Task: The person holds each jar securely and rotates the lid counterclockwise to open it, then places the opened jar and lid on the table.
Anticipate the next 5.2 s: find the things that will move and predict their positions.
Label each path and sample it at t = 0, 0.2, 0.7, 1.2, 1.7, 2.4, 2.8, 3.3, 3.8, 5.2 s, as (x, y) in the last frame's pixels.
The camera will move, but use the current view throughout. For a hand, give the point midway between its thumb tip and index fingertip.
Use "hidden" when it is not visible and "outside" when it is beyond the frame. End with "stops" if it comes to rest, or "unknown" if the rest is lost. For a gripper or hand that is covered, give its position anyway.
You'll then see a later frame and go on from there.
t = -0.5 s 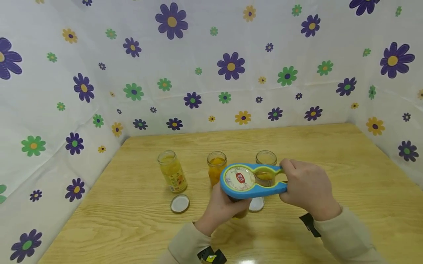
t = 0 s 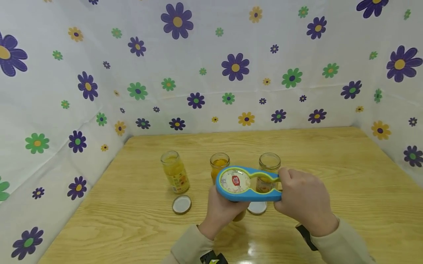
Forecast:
blue and green jar opener: (256, 185) (257, 187) (258, 188) (258, 187) (258, 188) (258, 188) (263, 197) (266, 194) (268, 197) (270, 209)
glass jar of dark brown fruit: (237, 207) (237, 209) (237, 210) (237, 209) (238, 210) (238, 210) (241, 215) (245, 223) (247, 227) (250, 244)
white jar lid with red logo: (235, 181) (235, 184) (236, 185) (236, 184) (236, 184) (236, 184) (241, 199) (244, 196) (246, 200) (248, 215)
right hand: (274, 182) (275, 183) (276, 184) (277, 184) (278, 185) (278, 185) (276, 184) (281, 183) (283, 184) (280, 189)

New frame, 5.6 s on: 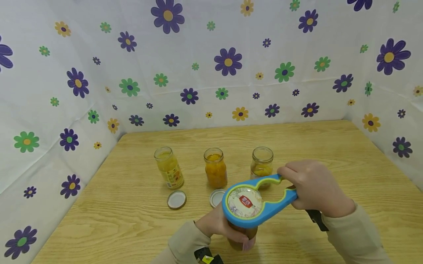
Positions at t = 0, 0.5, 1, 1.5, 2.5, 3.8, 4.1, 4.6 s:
blue and green jar opener: (266, 197) (265, 191) (265, 188) (265, 188) (269, 187) (310, 167) (318, 162) (329, 158)
glass jar of dark brown fruit: (243, 232) (244, 222) (248, 222) (249, 222) (247, 223) (281, 197) (288, 186) (296, 174)
white jar lid with red logo: (245, 202) (242, 195) (244, 190) (244, 189) (247, 188) (287, 161) hidden hidden
left hand: (244, 209) (246, 199) (252, 204) (251, 202) (240, 204) (272, 186) (279, 177) (287, 166)
right hand: (276, 179) (277, 178) (277, 176) (277, 177) (281, 178) (322, 170) (329, 168) (338, 167)

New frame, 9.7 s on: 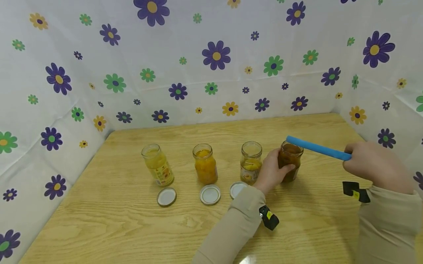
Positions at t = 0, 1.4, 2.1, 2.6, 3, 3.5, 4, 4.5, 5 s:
blue and green jar opener: (323, 150) (326, 145) hidden hidden (327, 155) (322, 152) (331, 154) (340, 164) (318, 191)
white jar lid with red logo: hidden (304, 137) hidden hidden hidden hidden hidden (316, 152) (293, 185)
left hand: (277, 155) (276, 156) (256, 186) (246, 189) (248, 195) (241, 205) stops

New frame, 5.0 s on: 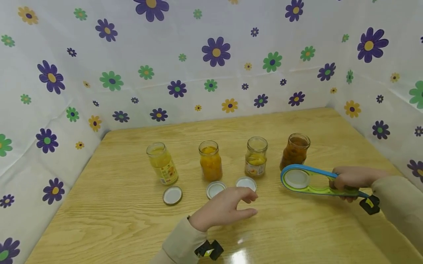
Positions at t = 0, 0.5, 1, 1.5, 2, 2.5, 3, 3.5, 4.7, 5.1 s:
blue and green jar opener: (321, 183) (317, 185) (318, 186) (318, 187) (319, 187) (321, 180) (329, 157) (349, 135) (324, 156) (325, 161)
right hand: (326, 186) (317, 187) (321, 188) (317, 186) (322, 187) (325, 184) (328, 168) (335, 144) (313, 161) (316, 164)

